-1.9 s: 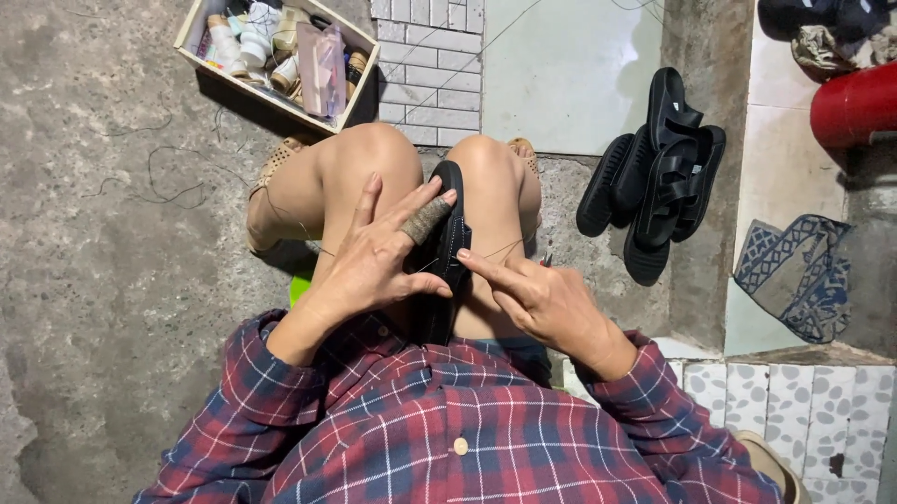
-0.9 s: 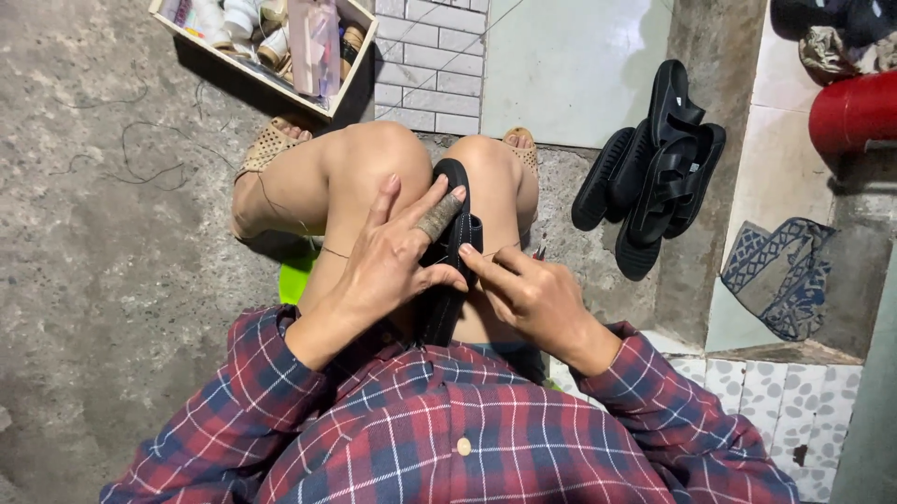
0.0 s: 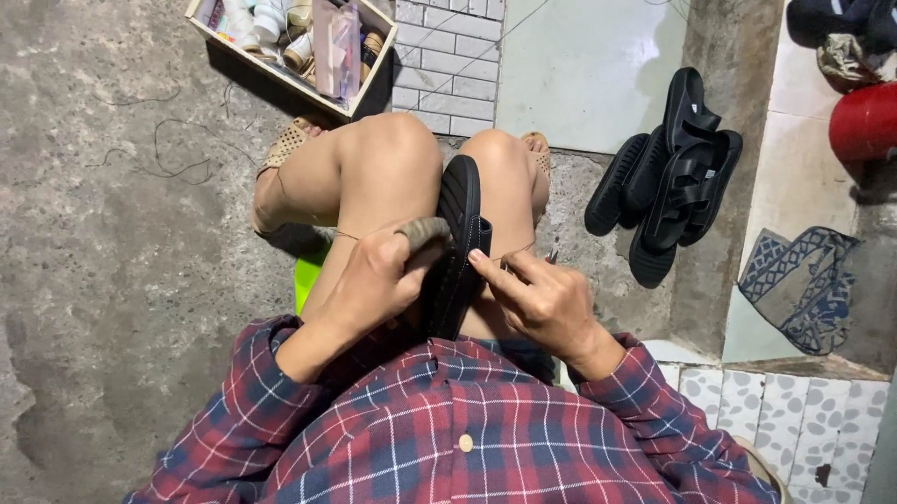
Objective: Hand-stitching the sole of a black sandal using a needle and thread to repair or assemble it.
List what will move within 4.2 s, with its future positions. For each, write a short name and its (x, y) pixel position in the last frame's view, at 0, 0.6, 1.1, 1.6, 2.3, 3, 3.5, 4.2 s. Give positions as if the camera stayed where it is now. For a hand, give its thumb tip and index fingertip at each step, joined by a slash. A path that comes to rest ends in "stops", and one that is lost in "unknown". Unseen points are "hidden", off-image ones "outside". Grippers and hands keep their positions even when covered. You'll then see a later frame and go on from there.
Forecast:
wooden-handled stitching awl: (498, 267) (549, 292) (512, 285) (490, 288) (593, 301) (515, 256) (518, 272) hidden
dark sewing thread: (443, 246) (489, 263) (500, 263) (479, 273) (486, 270) (473, 261) (434, 231) (292, 166)
left hand: (443, 256)/(447, 240) (425, 239)/(402, 240) (475, 269)/(480, 264) (449, 289)/(426, 298) (411, 271)/(424, 290) (495, 28)/(494, 84) (355, 64)/(314, 91) (449, 279)/(400, 235)
right hand: (495, 277)/(470, 261) (566, 310)/(528, 282) (520, 295)/(504, 279) (494, 295)/(483, 289) (584, 309)/(571, 293) (475, 271)/(474, 272) (514, 279)/(503, 243) (512, 279)/(476, 244)

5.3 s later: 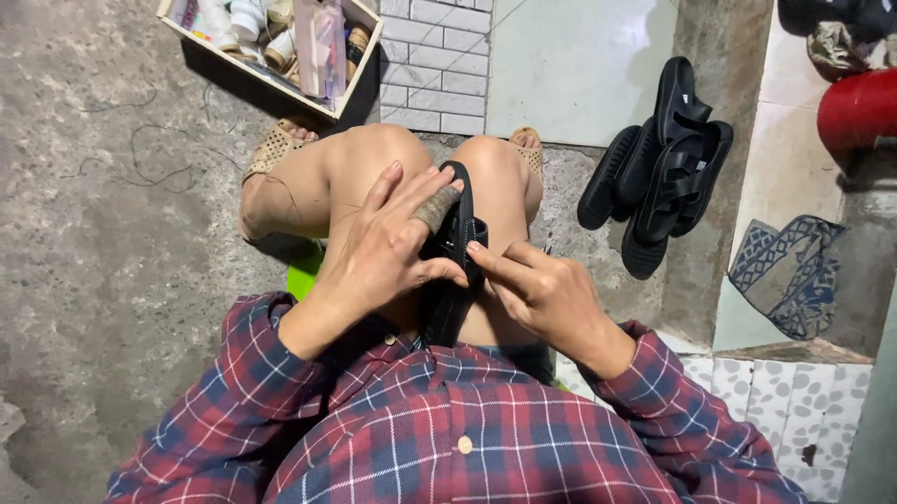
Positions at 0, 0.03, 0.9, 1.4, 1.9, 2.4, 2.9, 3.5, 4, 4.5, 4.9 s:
wooden-handled stitching awl: hidden hidden (510, 281) (512, 278) (511, 309) (503, 294) (499, 321) (501, 293) (510, 278) (518, 273) hidden
dark sewing thread: (280, 189) (280, 189) (436, 254) (437, 258) (462, 268) (475, 277) (464, 281) (465, 273) (465, 272) (416, 229) (439, 246)
left hand: (468, 283)/(409, 254) (468, 284)/(409, 257) (444, 280)/(440, 265) (438, 275)/(436, 240) (402, 222)/(378, 229) (434, 265)/(427, 267) (441, 292)/(444, 271) (395, 237)/(411, 271) (487, 47)/(484, 108) (361, 65)/(343, 95) (447, 260)/(455, 166)
right hand: (493, 276)/(471, 248) (495, 279)/(470, 249) (502, 285)/(469, 264) (499, 292)/(473, 265) (523, 327)/(498, 306) (502, 302)/(502, 305) (501, 323)/(488, 324) (485, 290)/(488, 264) (471, 282)/(465, 283) (511, 274)/(494, 239) (507, 288)/(471, 250)

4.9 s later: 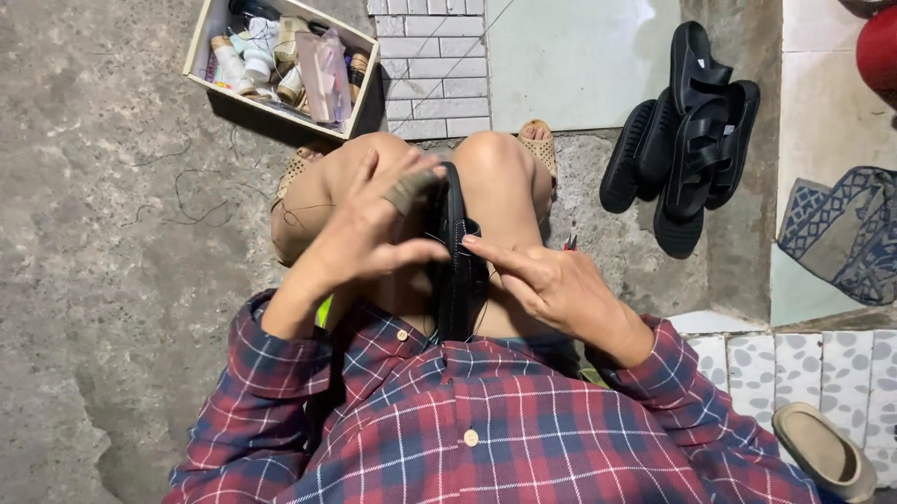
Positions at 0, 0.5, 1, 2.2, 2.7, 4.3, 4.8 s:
wooden-handled stitching awl: hidden hidden hidden (503, 252) (578, 267) (798, 296) (509, 276)
dark sewing thread: (439, 242) (439, 242) (439, 242) (439, 247) (493, 262) (476, 260) (468, 264)
left hand: (445, 251)/(440, 161) (467, 273)/(443, 208) (475, 259)/(426, 230) (447, 248)/(436, 241) (447, 237)/(439, 223) (419, 287)/(364, 300) (409, 204)/(436, 233)
right hand: (507, 272)/(467, 239) (520, 266)/(473, 243) (503, 259)/(475, 241) (492, 267)/(470, 247) (578, 273)/(529, 246) (847, 290)/(813, 240) (485, 270)/(478, 261)

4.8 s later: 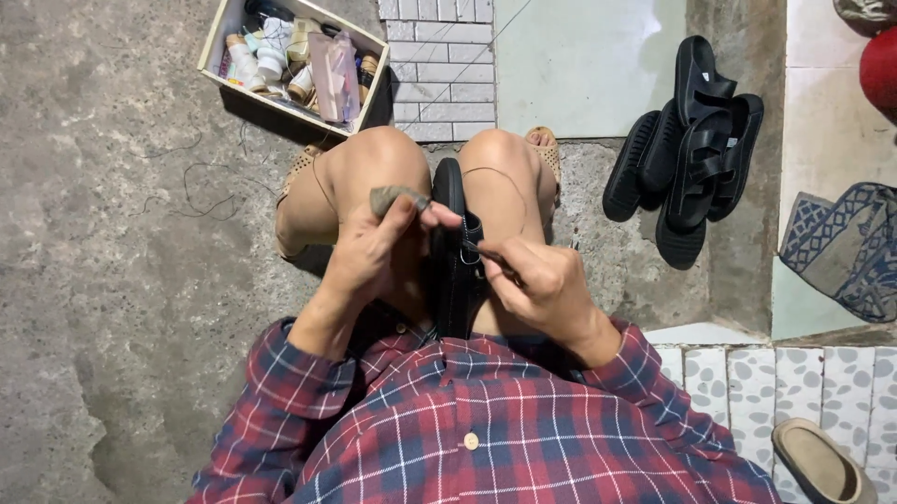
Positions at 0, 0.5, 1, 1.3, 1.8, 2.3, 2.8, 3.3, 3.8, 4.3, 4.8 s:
black sandal: (454, 251) (454, 251) (454, 251) (454, 251) (456, 242) (466, 242) (464, 234) (464, 227) (464, 230) (461, 219) (456, 223)
wooden-handled stitching awl: (509, 267) (517, 252) (504, 223) (496, 240) (498, 241) (499, 238) stops
dark sewing thread: (469, 253) (473, 231) (462, 198) (402, 179) (310, 162) (310, 162) (310, 162) (310, 162) (310, 162) (310, 162) (325, 204)
left hand: (413, 192)/(438, 221) (476, 38)/(473, 85) (389, 42)/(383, 74) (345, 134)/(324, 102) (450, 255)/(405, 208) (470, 251)/(431, 211) (473, 234)/(419, 224) (448, 236)/(443, 181) (469, 249)/(452, 196) (472, 237)/(420, 224) (428, 279)/(435, 276)
right hand: (486, 261)/(479, 252) (480, 253)/(480, 257) (483, 229)/(476, 218) (510, 249)/(472, 215) (510, 246)/(470, 215) (526, 250)/(478, 217) (518, 249)/(478, 217) (505, 244)/(479, 216) (520, 245)/(481, 217) (500, 233)/(475, 211) (497, 246)/(474, 238)

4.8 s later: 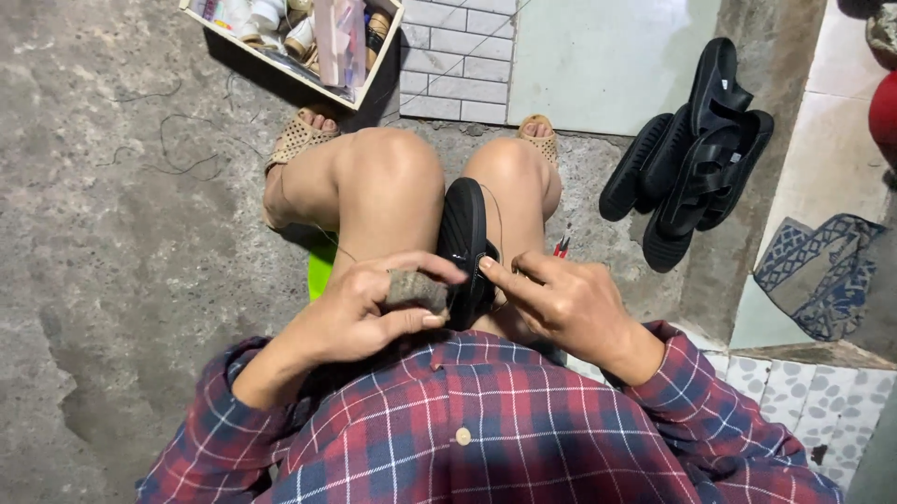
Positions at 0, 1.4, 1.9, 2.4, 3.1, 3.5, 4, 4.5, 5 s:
wooden-handled stitching awl: (516, 276) (543, 289) (515, 285) (819, 311) (525, 296) (520, 251) (524, 267) (522, 266) hidden
dark sewing thread: (346, 256) (514, 280) (489, 274) (498, 275) (483, 275) (483, 246) (434, 215) (342, 163) (342, 163)
left hand: (439, 321)/(446, 317) (493, 279)/(467, 293) (457, 287)/(419, 308) (440, 273)/(413, 246) (458, 161)/(471, 205) (502, 29)/(491, 76) (369, 119)/(341, 84) (470, 289)/(479, 184) (481, 279)/(482, 182)
right hand: (508, 286)/(486, 274) (553, 303)/(535, 290) (523, 298)/(518, 290) (822, 295)/(854, 270) (495, 293)/(494, 290) (488, 257)/(490, 261) (531, 275)/(501, 237) (522, 275)/(489, 236) (543, 260)/(486, 228)

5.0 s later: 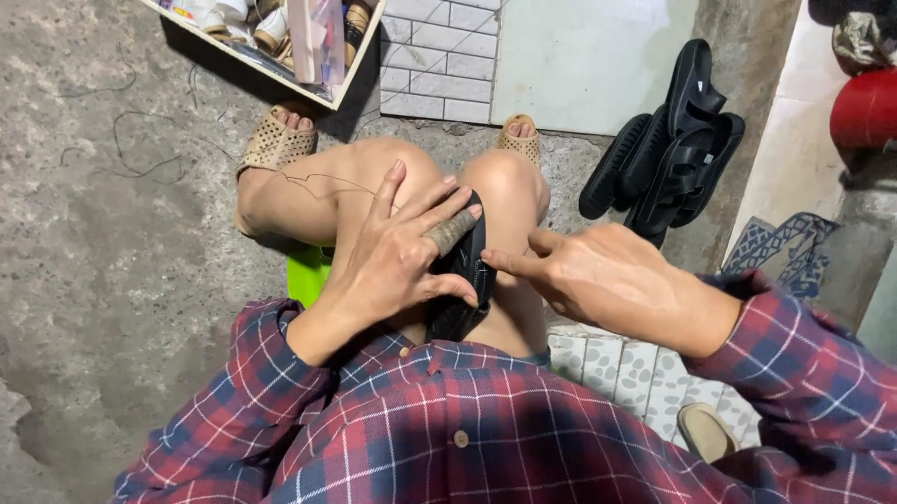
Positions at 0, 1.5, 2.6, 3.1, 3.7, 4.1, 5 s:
wooden-handled stitching awl: hidden (517, 293) (552, 309) (524, 307) (631, 390) (565, 322) (531, 279)
dark sewing thread: (325, 182) (449, 280) (498, 279) (490, 288) (496, 301) (484, 297) (483, 274)
left hand: (478, 303)/(480, 205) (441, 300)/(449, 293) (453, 265)/(424, 273) (473, 306)/(451, 317) (449, 318)/(458, 288) (438, 311)/(443, 314) (538, 49)/(508, 109)
right hand: (540, 283)/(484, 252) (512, 300)/(488, 291) (557, 321)/(530, 296) (523, 317)/(514, 307) (634, 383)/(627, 371) (521, 314)/(532, 274) (493, 285)/(495, 289)

